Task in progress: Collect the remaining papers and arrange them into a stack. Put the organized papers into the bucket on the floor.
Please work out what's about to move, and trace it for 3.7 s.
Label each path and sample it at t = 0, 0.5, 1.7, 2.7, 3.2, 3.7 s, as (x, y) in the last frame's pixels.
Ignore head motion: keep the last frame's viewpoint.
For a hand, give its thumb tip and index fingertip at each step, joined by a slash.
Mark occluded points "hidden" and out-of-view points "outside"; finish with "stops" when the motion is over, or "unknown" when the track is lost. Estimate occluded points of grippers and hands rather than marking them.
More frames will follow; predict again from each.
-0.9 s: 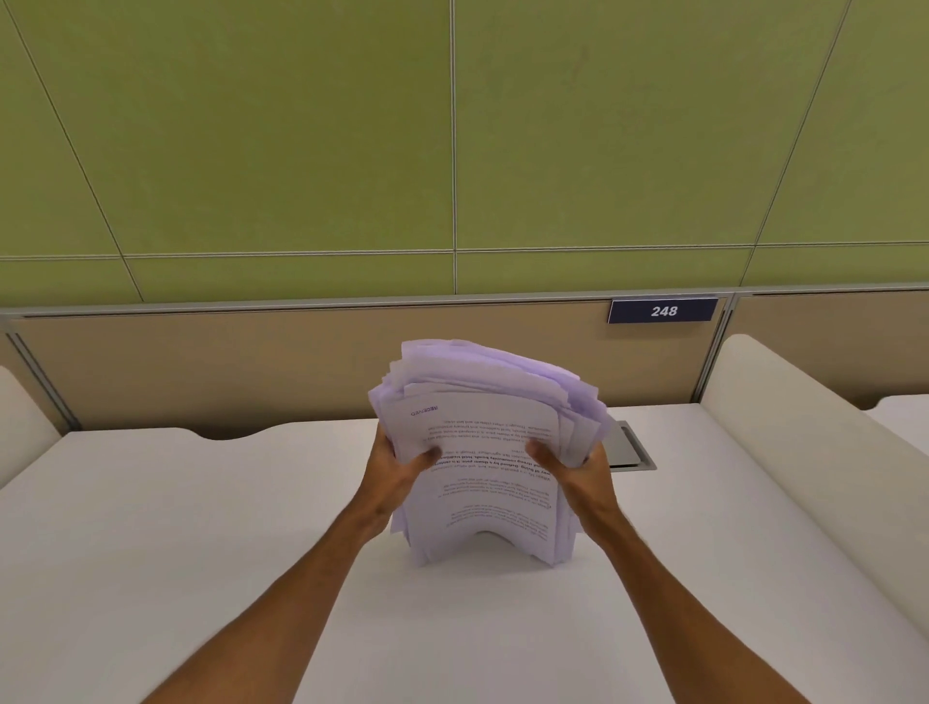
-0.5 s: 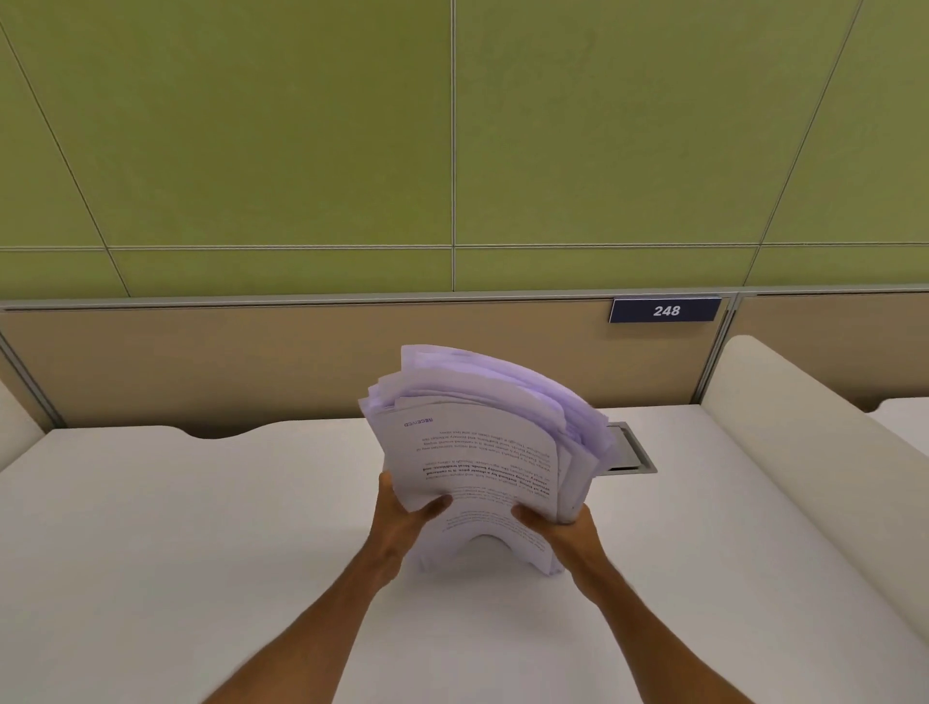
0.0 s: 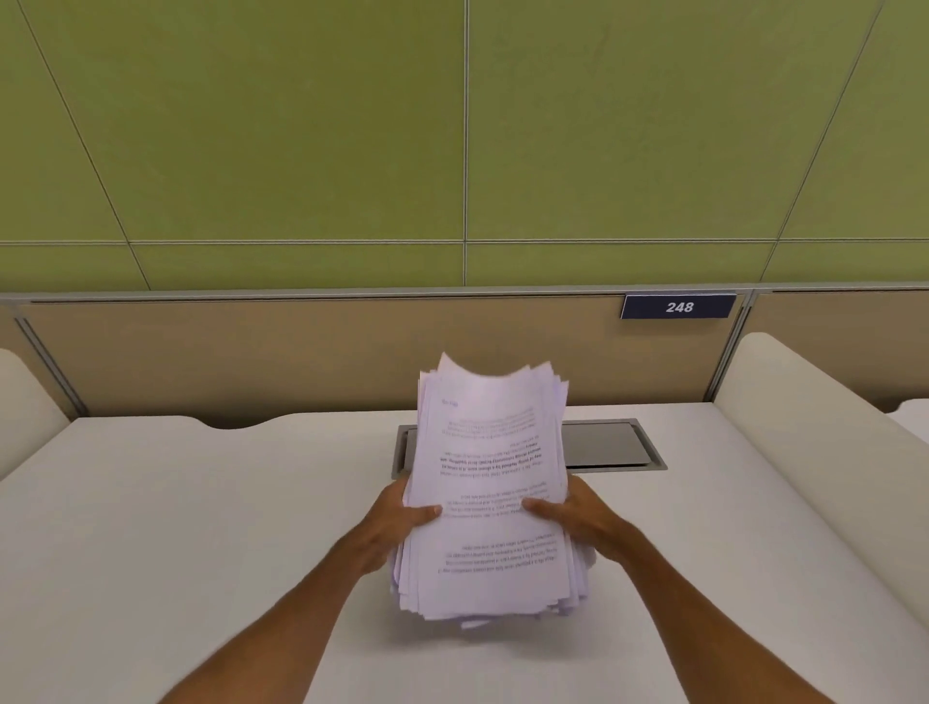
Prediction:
stack of printed papers: (489, 496) (456, 573) outside hidden outside outside
left hand: (443, 512)/(435, 481) (394, 582)/(401, 547) outside unknown
right hand: (523, 505)/(521, 485) (500, 532)/(482, 540) outside unknown

